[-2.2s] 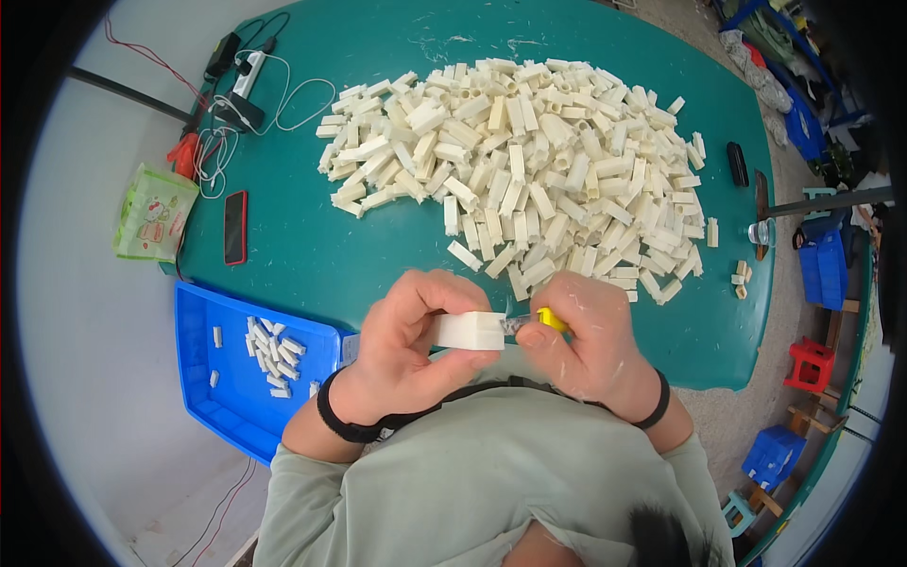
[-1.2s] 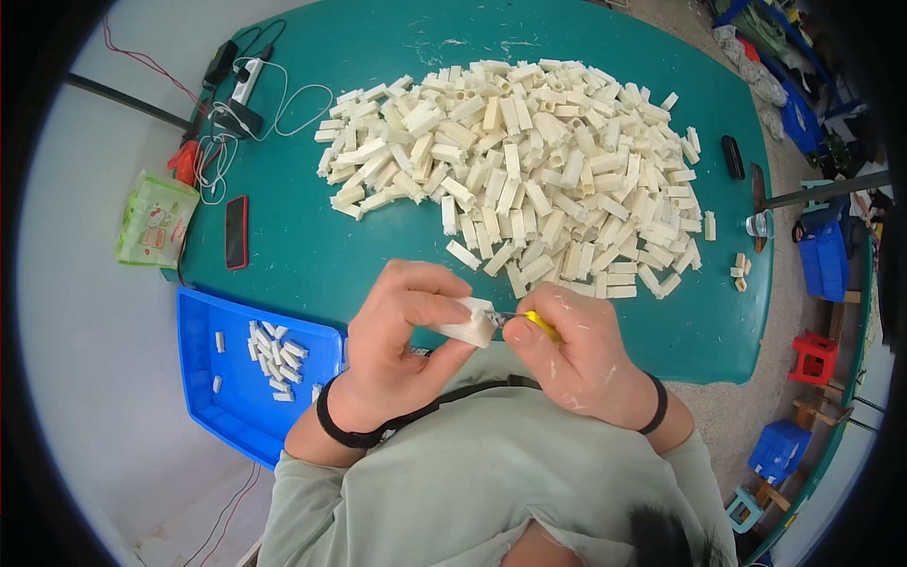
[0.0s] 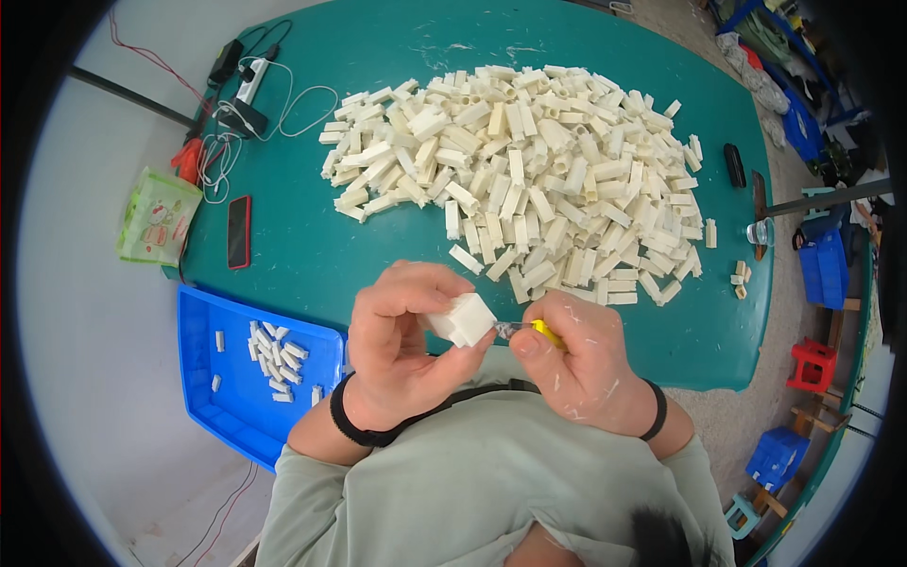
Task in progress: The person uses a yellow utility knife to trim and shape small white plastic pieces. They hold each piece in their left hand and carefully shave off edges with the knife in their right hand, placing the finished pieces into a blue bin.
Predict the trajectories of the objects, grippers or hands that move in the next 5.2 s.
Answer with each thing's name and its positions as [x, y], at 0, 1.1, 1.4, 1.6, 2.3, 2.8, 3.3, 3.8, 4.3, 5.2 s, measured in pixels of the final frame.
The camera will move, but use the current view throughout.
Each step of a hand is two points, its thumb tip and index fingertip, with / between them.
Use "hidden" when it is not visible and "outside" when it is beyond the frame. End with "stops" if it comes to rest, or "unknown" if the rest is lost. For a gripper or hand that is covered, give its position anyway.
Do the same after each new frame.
yellow utility knife: [539, 329] [543, 338] [555, 325] [548, 344] [560, 321] [546, 348] [562, 308] [565, 324] [558, 315] [540, 327]
white plastic piece: [462, 320] [468, 337] [476, 349] [470, 347] [470, 354] [467, 340] [449, 296] [495, 326] [503, 321] [505, 260]
left hand: [487, 337]/[445, 299] [491, 359]/[462, 320] [494, 378]/[474, 335] [489, 373]/[467, 328] [487, 385]/[463, 336] [489, 371]/[461, 326] [463, 325]/[443, 279] [488, 361]/[489, 259] [509, 370]/[494, 273] [482, 327]/[462, 309]
right hand: [505, 340]/[539, 339] [508, 352]/[546, 342] [517, 342]/[554, 336] [513, 363]/[552, 350] [524, 336]/[559, 334] [510, 362]/[551, 351] [516, 324]/[539, 310] [513, 333]/[530, 317] [512, 332]/[519, 307] [515, 344]/[529, 325]

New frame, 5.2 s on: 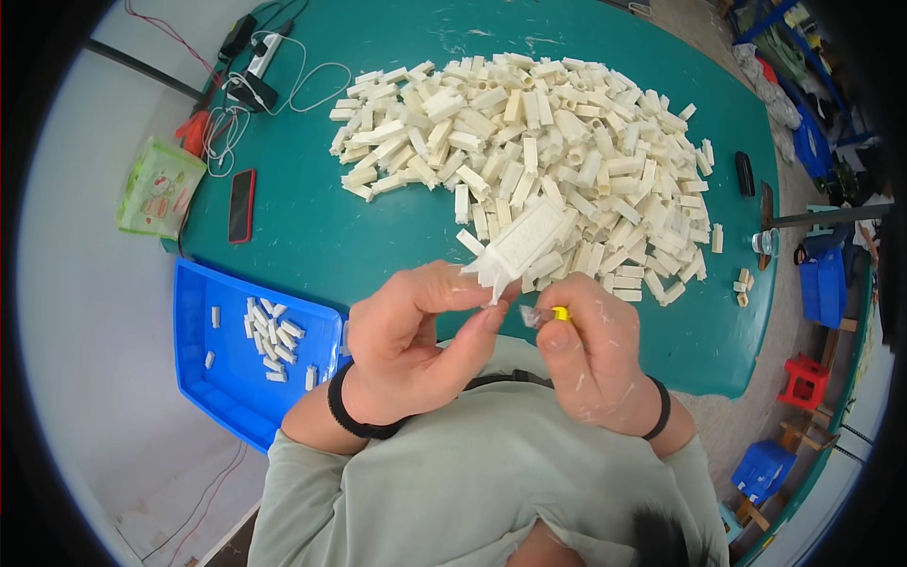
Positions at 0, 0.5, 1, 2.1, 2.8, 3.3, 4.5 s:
yellow utility knife: [557, 313] [549, 316] [567, 296] [549, 228] [594, 274] [566, 314] [620, 284]
white plastic piece: [522, 244] [518, 246] [470, 246] [238, 369] stops
white plastic piece: hidden hidden hidden [458, 185] [541, 273] [559, 250] [547, 285]
left hand: [497, 310]/[479, 289] [499, 314]/[493, 299] [424, 286]/[414, 280] [449, 202]/[442, 179] [493, 299]/[499, 268] [509, 311]/[515, 284] [499, 325]/[495, 297]
right hand: [532, 329]/[544, 311] [522, 330]/[540, 324] [550, 304]/[554, 301] [549, 238]/[548, 252] [592, 274]/[569, 272] [544, 328]/[553, 323] [583, 297]/[580, 279]

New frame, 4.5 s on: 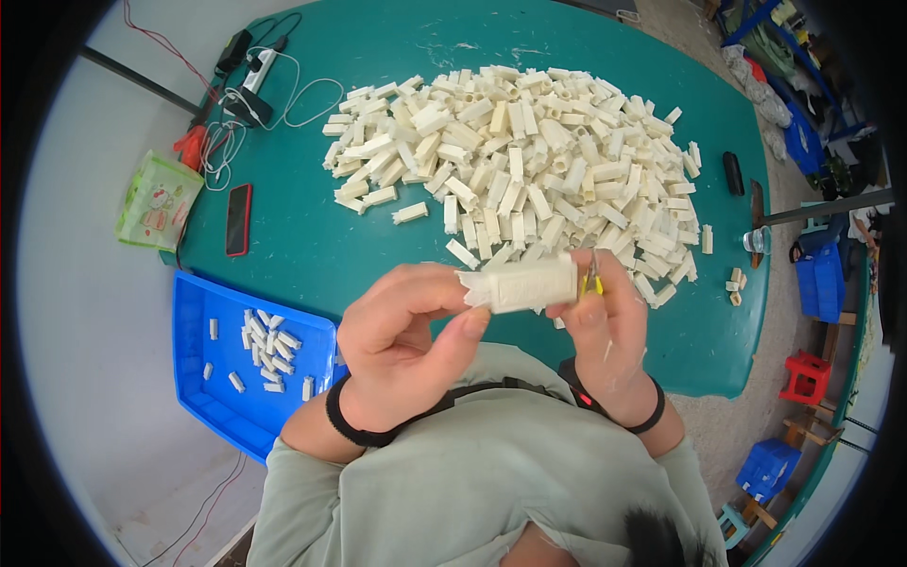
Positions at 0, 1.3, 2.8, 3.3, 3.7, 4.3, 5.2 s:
yellow utility knife: [594, 282] [539, 323] [533, 325] [540, 314] [546, 296] [530, 313] [517, 301]
white plastic piece: [522, 285] [470, 277] [428, 275] [455, 295] [441, 307] [472, 288] [396, 267]
left hand: [477, 325]/[470, 297] [484, 330]/[457, 285] [477, 343]/[457, 282] [468, 353]/[458, 301] [467, 367]/[462, 313] [472, 328]/[455, 302] [414, 263]/[411, 229]
right hand: [556, 296]/[556, 279] [511, 333]/[538, 329] [504, 341]/[532, 332] [507, 327]/[541, 314] [521, 302]/[544, 308] [506, 319]/[531, 328] [470, 318]/[484, 289]

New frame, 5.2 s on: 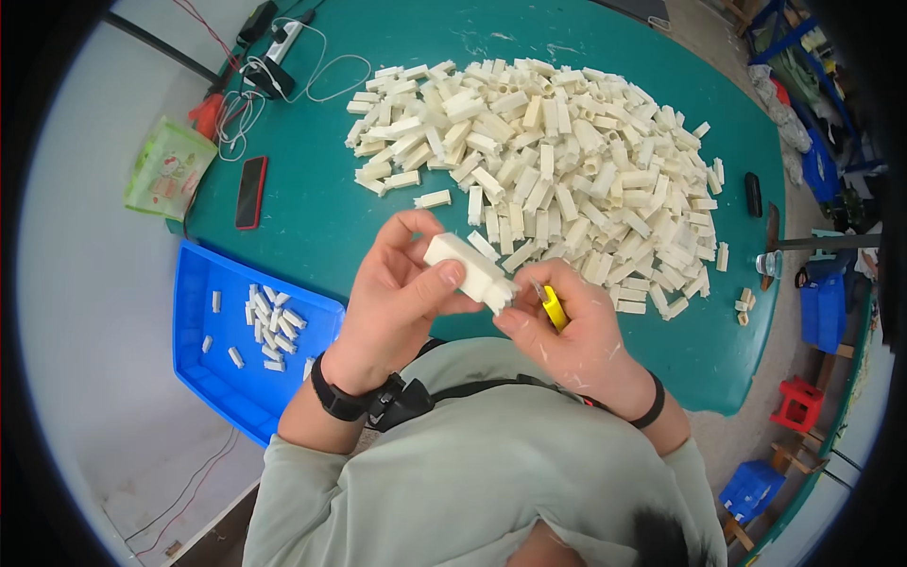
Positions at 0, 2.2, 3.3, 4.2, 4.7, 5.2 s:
yellow utility knife: [551, 305] [584, 230] [548, 299] [550, 321] [571, 281] [552, 326]
white plastic piece: [468, 271] hidden [253, 236] stops
white plastic piece: [432, 200] [432, 200] [466, 290] [474, 321] [495, 313] [480, 313]
left hand: [452, 257]/[448, 220] [323, 256]/[309, 231] [486, 328]/[487, 268] [490, 354]/[481, 301] [499, 356]/[502, 288] [496, 334]/[489, 281]
right hand: [502, 319]/[518, 290] [550, 226]/[545, 228] [531, 311]/[533, 302] [517, 332]/[549, 322] [555, 286]/[565, 294] [525, 338]/[550, 332]

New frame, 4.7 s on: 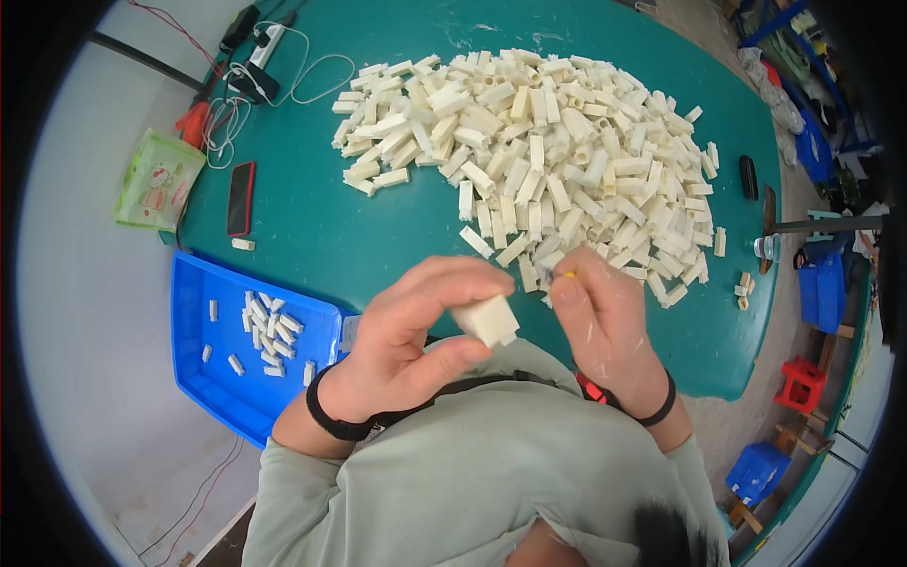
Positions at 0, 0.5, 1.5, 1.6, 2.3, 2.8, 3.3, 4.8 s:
yellow utility knife: [565, 276] [547, 325] [552, 327] [558, 315] [561, 329] [555, 336] [561, 301] [562, 327]
white plastic piece: [485, 318] [471, 316] [478, 326] [496, 345] [484, 328] [477, 329] [489, 382] [467, 290]
left hand: [493, 359]/[493, 288] [489, 335]/[479, 282] [502, 343]/[476, 304] [507, 351]/[486, 315] [504, 344]/[481, 299] [503, 347]/[480, 302] [508, 400]/[505, 369] [464, 317]/[433, 253]
right hand: [548, 283]/[560, 290] [519, 339]/[545, 331] [520, 337]/[553, 331] [526, 330]/[558, 324] [524, 344]/[558, 331] [518, 353]/[555, 337] [533, 306]/[567, 307] [510, 351]/[531, 314]

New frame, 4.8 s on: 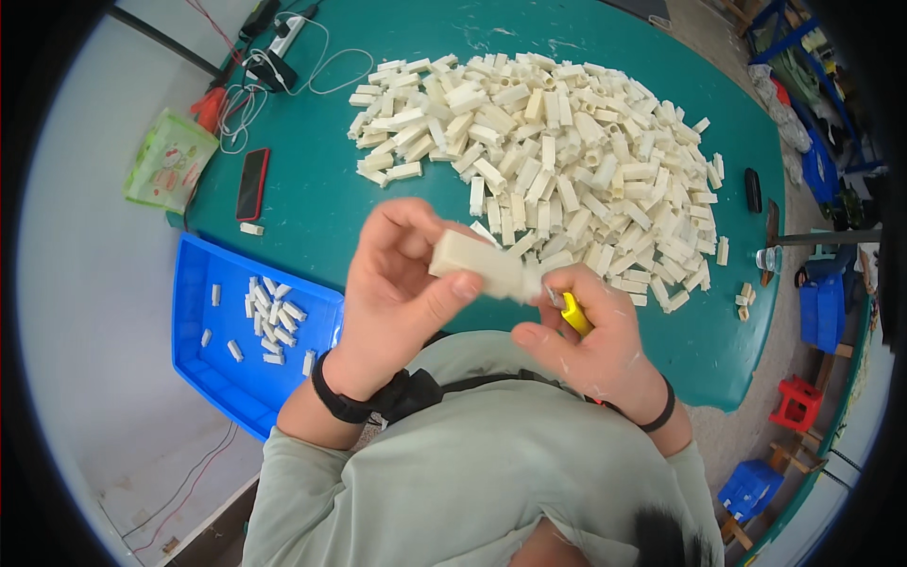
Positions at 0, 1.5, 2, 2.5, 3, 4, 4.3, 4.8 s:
yellow utility knife: [571, 312] [554, 299] [555, 297] [564, 288] [579, 281] [558, 223] [630, 277] [644, 306]
white plastic piece: [483, 266] [549, 235] [536, 232] [497, 240] hidden hidden hidden hidden
white plastic piece: [522, 245] [522, 245] [522, 245] [522, 245] [522, 245] [522, 245] [522, 245] [549, 263]
left hand: [479, 293]/[453, 229] [500, 295]/[499, 272] [499, 295]/[493, 274] [458, 283]/[441, 267] [262, 275]/[251, 269] [261, 277]/[251, 264] [497, 272]/[506, 258] [555, 273]/[561, 250]
right hand: [519, 333]/[541, 299] [525, 313]/[540, 305] [522, 309]/[544, 299] [541, 295]/[548, 288] [578, 227]/[573, 265] [559, 224]/[560, 240] [614, 262]/[616, 283] [630, 295]/[630, 308]

